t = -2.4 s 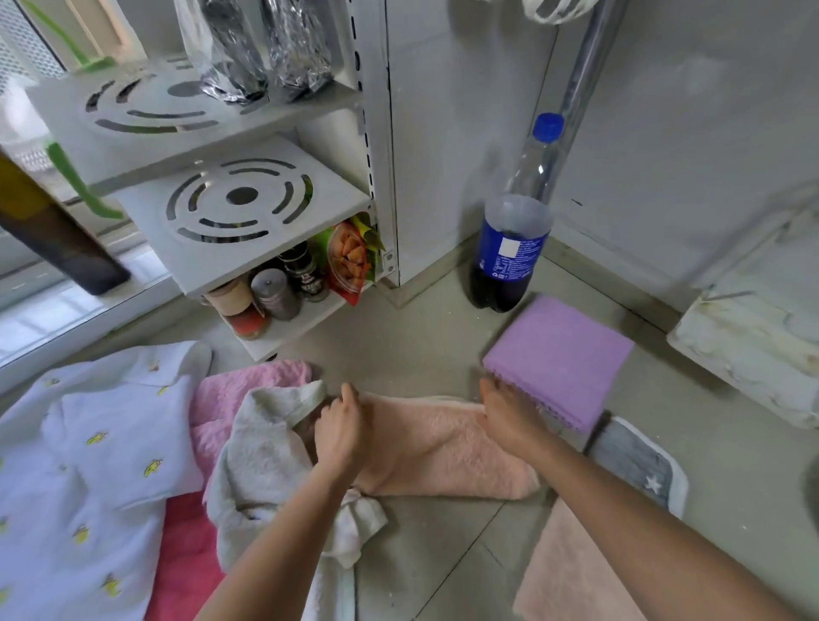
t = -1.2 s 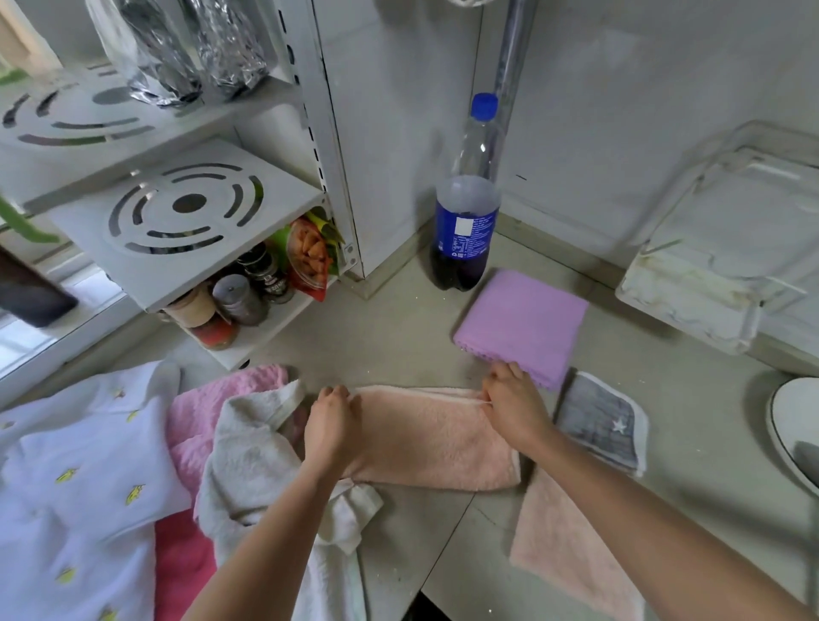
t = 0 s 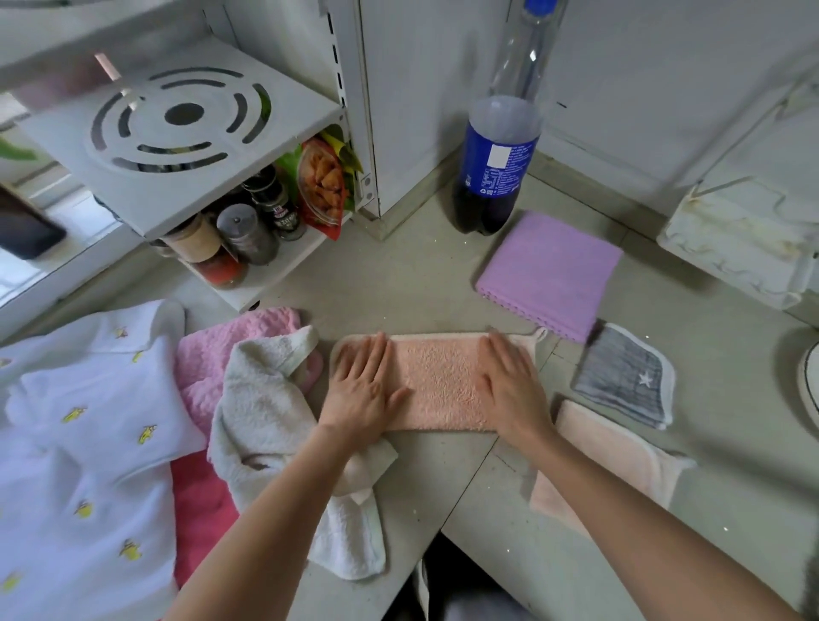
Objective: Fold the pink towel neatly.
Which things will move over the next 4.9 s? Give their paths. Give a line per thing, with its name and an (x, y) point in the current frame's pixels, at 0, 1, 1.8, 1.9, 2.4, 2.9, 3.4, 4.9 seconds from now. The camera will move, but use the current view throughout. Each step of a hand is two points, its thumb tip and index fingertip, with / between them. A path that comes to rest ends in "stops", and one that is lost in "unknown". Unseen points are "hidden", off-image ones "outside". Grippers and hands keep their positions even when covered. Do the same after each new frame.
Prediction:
peach-pink terry towel: (435, 382) (488, 375) (424, 372) (424, 370) (432, 381) (446, 367) (419, 354) (461, 383)
left hand: (408, 384)/(388, 335) (497, 373)/(479, 334) (340, 335)/(378, 362) (347, 335)/(379, 365) (398, 323)/(389, 349) (398, 321)/(388, 335) (379, 347)/(389, 349) (447, 376)/(441, 344)
right hand: (477, 369)/(486, 334) (571, 340)/(567, 358) (376, 370)/(378, 375) (394, 366)/(384, 371) (454, 354)/(458, 350) (473, 324)/(492, 333) (451, 380)/(457, 325) (475, 369)/(475, 334)

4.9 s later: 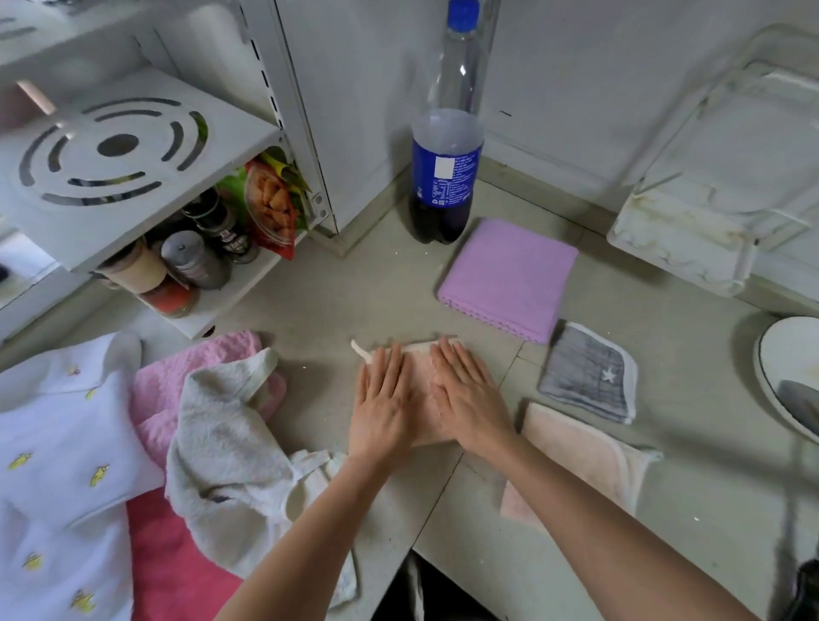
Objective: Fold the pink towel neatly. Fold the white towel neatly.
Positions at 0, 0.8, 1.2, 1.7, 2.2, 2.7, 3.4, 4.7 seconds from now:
peach-pink terry towel: (422, 394) (441, 406) (580, 494) (584, 489) (574, 486) (580, 497) (573, 488) (573, 488)
white towel with orange prints: (243, 467) (243, 467) (243, 467) (243, 467) (243, 467) (243, 467) (243, 467) (280, 360)
left hand: (411, 388)/(405, 356) (406, 393)/(394, 386) (543, 460)/(533, 439) (543, 446)/(532, 423) (526, 446)/(519, 431) (551, 507)/(548, 443) (221, 470)/(229, 446) (113, 302)/(150, 322)
right hand: (437, 379)/(438, 344) (488, 394)/(466, 364) (634, 527)/(632, 472) (630, 522)/(633, 462) (616, 505)/(616, 454) (609, 530)/(620, 469) (324, 479)/(297, 458) (330, 312)/(334, 301)

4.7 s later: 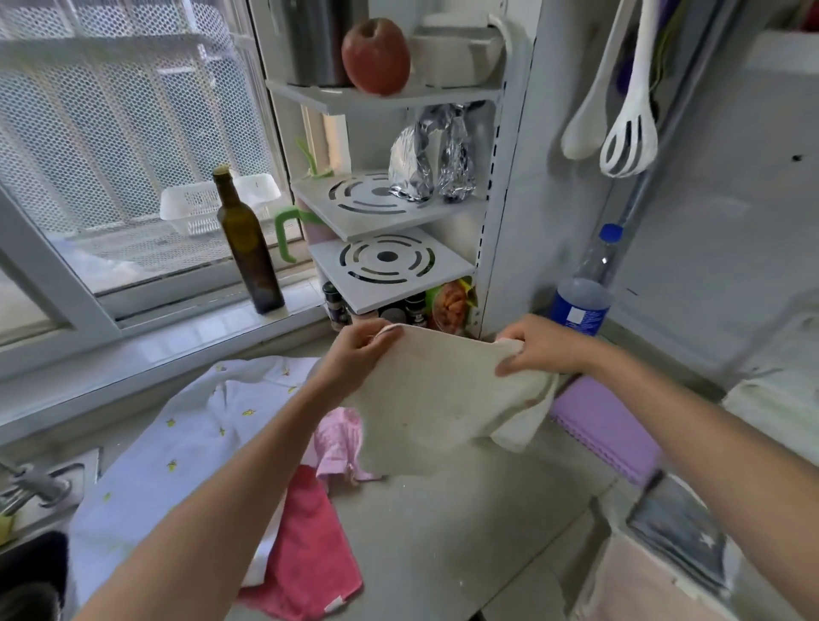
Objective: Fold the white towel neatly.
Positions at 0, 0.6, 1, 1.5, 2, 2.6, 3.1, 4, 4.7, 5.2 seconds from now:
white towel with orange prints: (442, 397) (414, 349) (401, 441) (418, 495) (450, 501) (480, 496) (417, 482) (407, 481) (477, 407) (515, 382)
left hand: (397, 328)/(404, 343) (327, 291)/(326, 304) (327, 464)/(296, 468) (424, 432)/(422, 436) (500, 434)/(529, 430) (531, 392)/(537, 384) (379, 429)/(390, 427) (320, 481)/(350, 467) (427, 355)/(432, 338) (466, 337)/(456, 331)
right hand: (492, 372)/(495, 367) (534, 311)/(519, 315) (504, 439)/(496, 445) (540, 460)/(548, 468) (560, 485)/(556, 480) (611, 471)/(614, 461) (415, 512)/(420, 517) (383, 533)/(381, 533) (549, 375)/(549, 381) (596, 356)/(589, 347)

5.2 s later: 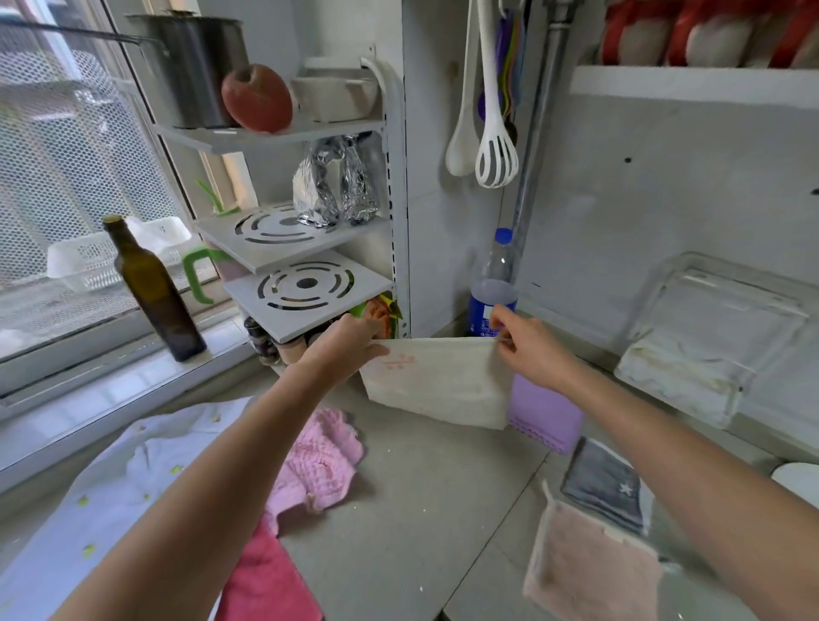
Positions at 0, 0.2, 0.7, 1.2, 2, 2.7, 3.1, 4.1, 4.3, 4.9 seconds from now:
white towel with orange prints: (438, 380) (438, 396) (424, 371) (418, 487) (423, 494) (413, 498) (412, 497) (412, 506) (412, 511) (405, 514)
left hand: (387, 347)/(378, 343) (397, 362)/(392, 355) (384, 341)/(382, 337) (370, 539)/(366, 531) (405, 540)/(350, 461) (401, 481)/(403, 413) (402, 463)/(414, 411) (347, 525)/(371, 513) (343, 528)/(370, 511) (382, 483)/(391, 459)
right hand: (502, 344)/(495, 337) (498, 370)/(504, 372) (487, 354)/(491, 351) (462, 562)/(465, 565) (400, 470)/(391, 442) (427, 484)/(437, 410) (440, 472)/(451, 415) (475, 558)/(448, 513) (473, 558)/(444, 512) (425, 505)/(426, 479)

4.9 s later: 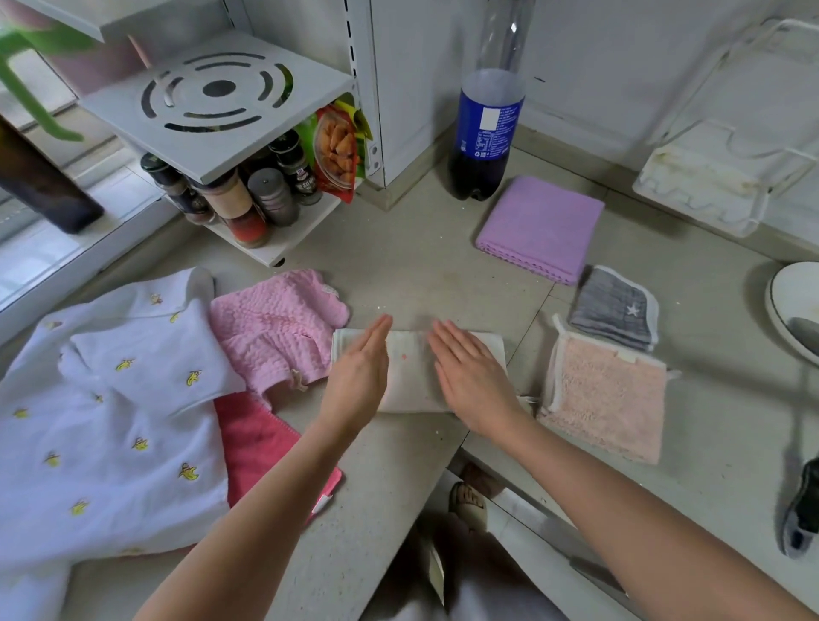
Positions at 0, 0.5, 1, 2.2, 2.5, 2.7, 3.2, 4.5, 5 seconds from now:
white towel with orange prints: (413, 371) (411, 372) (416, 367) (420, 365) (365, 370) (368, 363) (379, 368) (458, 273) (464, 302)
left hand: (383, 345)/(388, 318) (386, 376)/(361, 330) (337, 409)/(363, 377) (422, 387)/(417, 334) (312, 332)/(330, 338) (306, 328)/(331, 344) (353, 322)/(342, 345) (402, 216)/(399, 218) (429, 278)/(424, 306)
right hand: (435, 360)/(430, 332) (446, 366)/(465, 325) (498, 412)/(470, 386) (456, 319)/(466, 326) (377, 342)/(382, 333) (354, 362)/(358, 349) (415, 327)/(410, 328) (480, 229)/(495, 212) (486, 247)/(486, 261)

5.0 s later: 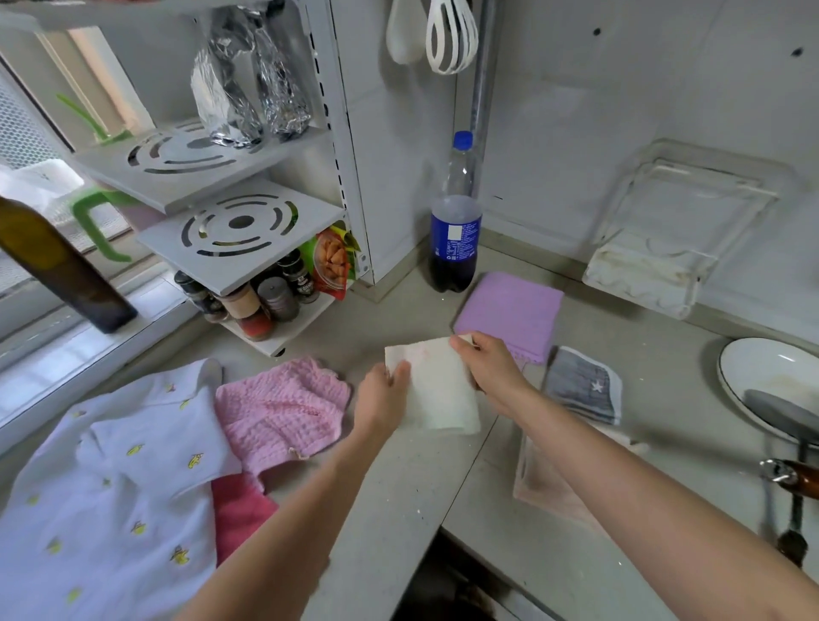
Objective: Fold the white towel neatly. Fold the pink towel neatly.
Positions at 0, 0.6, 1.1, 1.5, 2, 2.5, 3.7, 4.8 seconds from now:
white towel with orange prints: (434, 384) (420, 395) (414, 411) (396, 431) (403, 426) (555, 340) (596, 359) (530, 399)
left hand: (403, 363)/(400, 388) (389, 376)/(383, 392) (389, 394)/(385, 404) (384, 425)/(379, 432) (385, 415)/(390, 415) (518, 339)/(504, 327) (574, 379)/(571, 348) (189, 482)/(195, 458)
right hand: (448, 337)/(449, 348) (462, 405)/(432, 385) (455, 453)/(427, 415) (406, 431)/(412, 397) (437, 434)/(440, 410) (570, 358)/(573, 357) (595, 382)/(607, 359) (281, 448)/(277, 433)

